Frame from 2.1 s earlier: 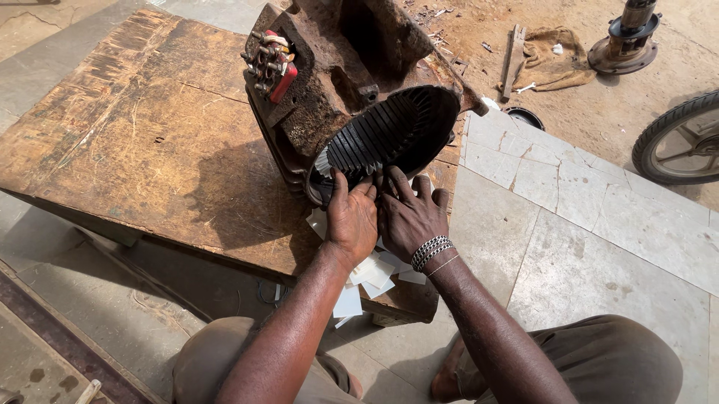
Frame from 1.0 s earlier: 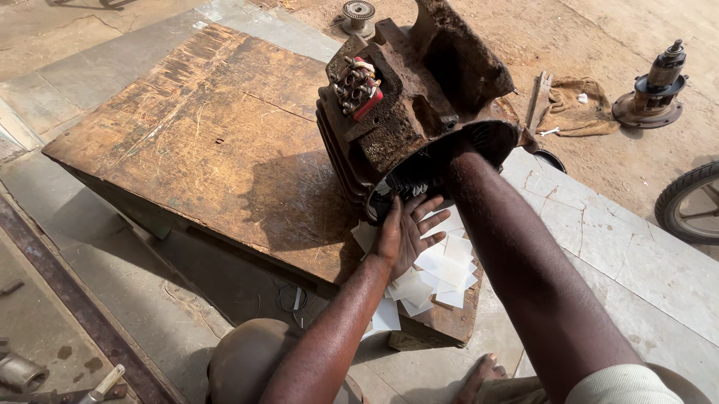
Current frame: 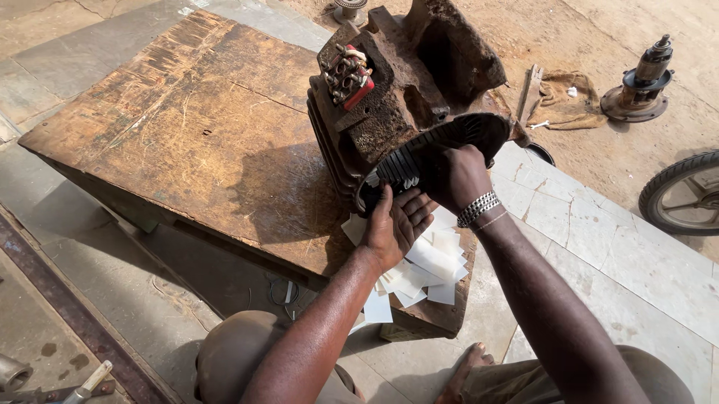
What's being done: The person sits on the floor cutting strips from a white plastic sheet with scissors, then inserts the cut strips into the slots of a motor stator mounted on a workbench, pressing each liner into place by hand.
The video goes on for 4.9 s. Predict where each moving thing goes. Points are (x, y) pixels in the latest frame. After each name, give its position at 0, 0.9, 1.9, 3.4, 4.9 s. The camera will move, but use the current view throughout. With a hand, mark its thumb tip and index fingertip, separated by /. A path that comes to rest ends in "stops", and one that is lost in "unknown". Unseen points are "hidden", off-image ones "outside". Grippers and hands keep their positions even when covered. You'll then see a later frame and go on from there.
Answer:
white plastic strip: hidden (454, 211) (430, 230) (430, 198) hidden
left hand: (382, 184)/(418, 188) (419, 194)/(431, 174) (412, 229)/(423, 225) (383, 183)/(431, 187) (387, 185)/(420, 188)
right hand: (422, 160)/(421, 152) (446, 183)/(446, 170) (430, 248)/(424, 216) (420, 197)/(430, 190) (415, 194)/(426, 195)

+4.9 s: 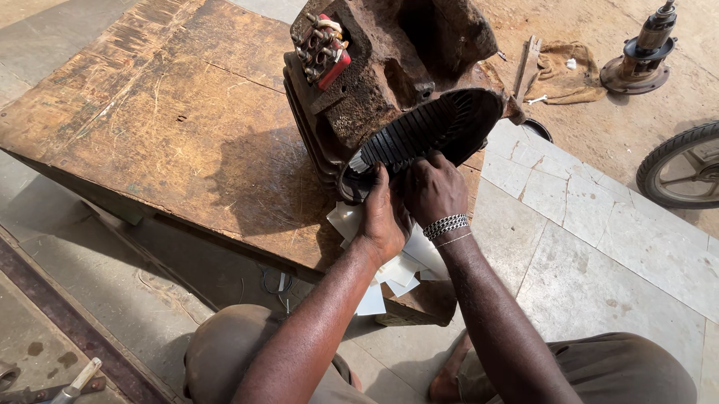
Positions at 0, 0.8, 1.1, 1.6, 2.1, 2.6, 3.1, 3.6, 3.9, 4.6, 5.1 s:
white plastic strip: (457, 275) (457, 275) (457, 275) (457, 275) (457, 275) (457, 275) (463, 253) (477, 204) (465, 222) (431, 228) (404, 193)
left hand: (376, 167)/(411, 170) (374, 167)/(410, 174) (376, 168)/(402, 176) (376, 166)/(402, 171) (373, 163)/(402, 167) (377, 170)/(403, 178) (400, 199)/(407, 188) (437, 207)/(446, 172) (420, 216)/(441, 200) (414, 222)/(422, 217) (395, 207)/(396, 192)
right hand: (405, 176)/(417, 176) (418, 187)/(416, 169) (423, 209)/(416, 174) (421, 214)/(415, 169) (422, 208)/(413, 167) (448, 238)/(456, 230) (441, 243)/(449, 242) (479, 205)/(459, 195) (451, 198)/(441, 191) (425, 241)/(418, 206) (403, 182)/(413, 173)

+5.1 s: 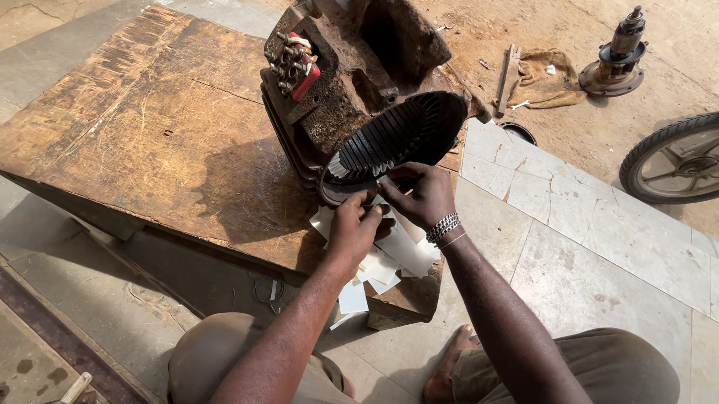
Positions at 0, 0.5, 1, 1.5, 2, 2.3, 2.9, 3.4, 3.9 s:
white plastic strip: (380, 193) (371, 196) (375, 179) (373, 175) (370, 174) (371, 177) (373, 179) (370, 176) (369, 174)
left hand: (378, 210)/(379, 195) (376, 214)/(377, 200) (376, 185)/(385, 177) (349, 178)/(371, 182) (347, 182)/(369, 185) (346, 179)/(369, 184) (341, 177)/(371, 182) (343, 178)/(362, 185) (342, 177)/(364, 181)
right hand: (385, 185)/(394, 176) (374, 174)/(382, 171) (383, 190)/(388, 182) (375, 187)/(383, 189) (369, 177)/(378, 177) (371, 192)/(382, 192) (378, 217)/(374, 184) (376, 224)/(371, 181) (375, 221)/(369, 176)

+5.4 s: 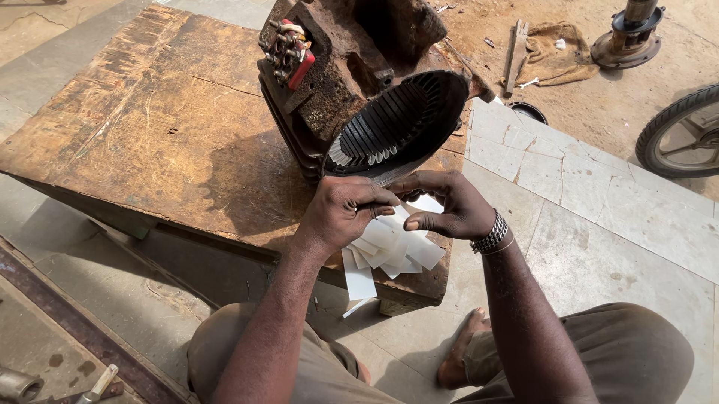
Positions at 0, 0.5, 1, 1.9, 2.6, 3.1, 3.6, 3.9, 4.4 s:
white plastic strip: (402, 204) (385, 205) (373, 192) (366, 180) (382, 181) (367, 166) stops
left hand: (392, 211)/(398, 200) (377, 214)/(390, 209) (372, 194)/(373, 185) (375, 188)/(367, 171) (372, 169)/(376, 164) (349, 170)/(368, 171) (347, 170)/(370, 178) (350, 170)/(363, 173) (348, 169)/(362, 173)
right hand: (407, 227)/(393, 189) (394, 230)/(385, 196) (372, 162)/(380, 156) (372, 158)/(379, 151) (380, 190)/(382, 175) (368, 167)/(379, 167) (369, 181)/(382, 176) (368, 175)/(377, 176) (377, 212)/(368, 173)

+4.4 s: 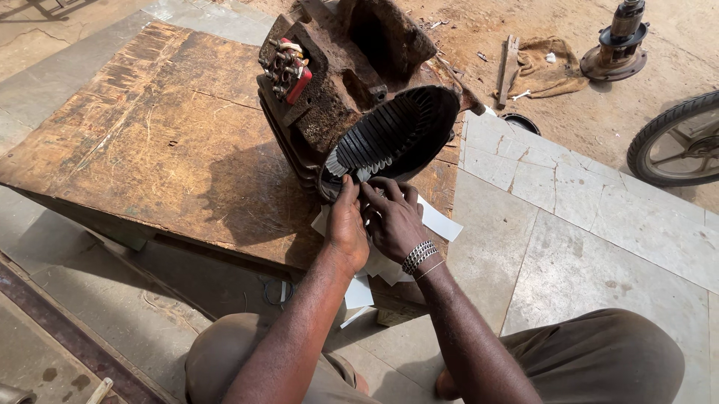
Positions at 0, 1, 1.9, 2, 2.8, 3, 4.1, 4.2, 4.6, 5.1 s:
white plastic strip: (439, 220) (439, 220) (417, 196) (404, 200) (385, 208) (369, 200) (360, 183) (359, 178) stops
left hand: (344, 179)/(359, 183) (339, 177)/(349, 185) (362, 183)/(370, 173) (370, 188)/(374, 175) (374, 209)/(378, 197) (357, 203)/(363, 198) (330, 180)/(357, 181) (322, 179)/(353, 183) (329, 181)/(352, 181) (327, 182)/(358, 178)
right hand: (373, 222)/(364, 183) (369, 230)/(357, 179) (401, 199)/(416, 181) (403, 202)/(411, 180) (385, 204)/(388, 190) (365, 175)/(373, 174) (358, 199)/(370, 195) (358, 192)/(369, 195) (358, 187)/(368, 190) (354, 189)/(365, 191)

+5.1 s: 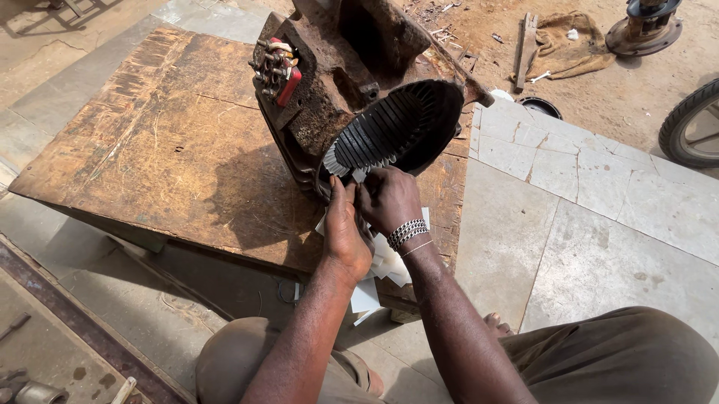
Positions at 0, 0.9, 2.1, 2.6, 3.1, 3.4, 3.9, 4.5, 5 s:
white plastic strip: hidden hidden hidden hidden (392, 196) (384, 202) (398, 227) (374, 213) (360, 198)
left hand: (330, 181)/(363, 174) (324, 178)/(356, 181) (334, 183)/(354, 179) (358, 186)/(363, 174) (392, 208)/(384, 181) (386, 200)/(381, 196) (389, 240)/(398, 227) (364, 217)/(370, 204) (353, 201)/(359, 194)
right hand: (360, 186)/(371, 188) (365, 204)/(360, 182) (418, 206)/(418, 188) (430, 192)/(438, 182) (417, 199)/(418, 185) (404, 183)/(407, 169) (402, 221)/(395, 213) (377, 225)/(378, 198) (358, 170)/(367, 168)

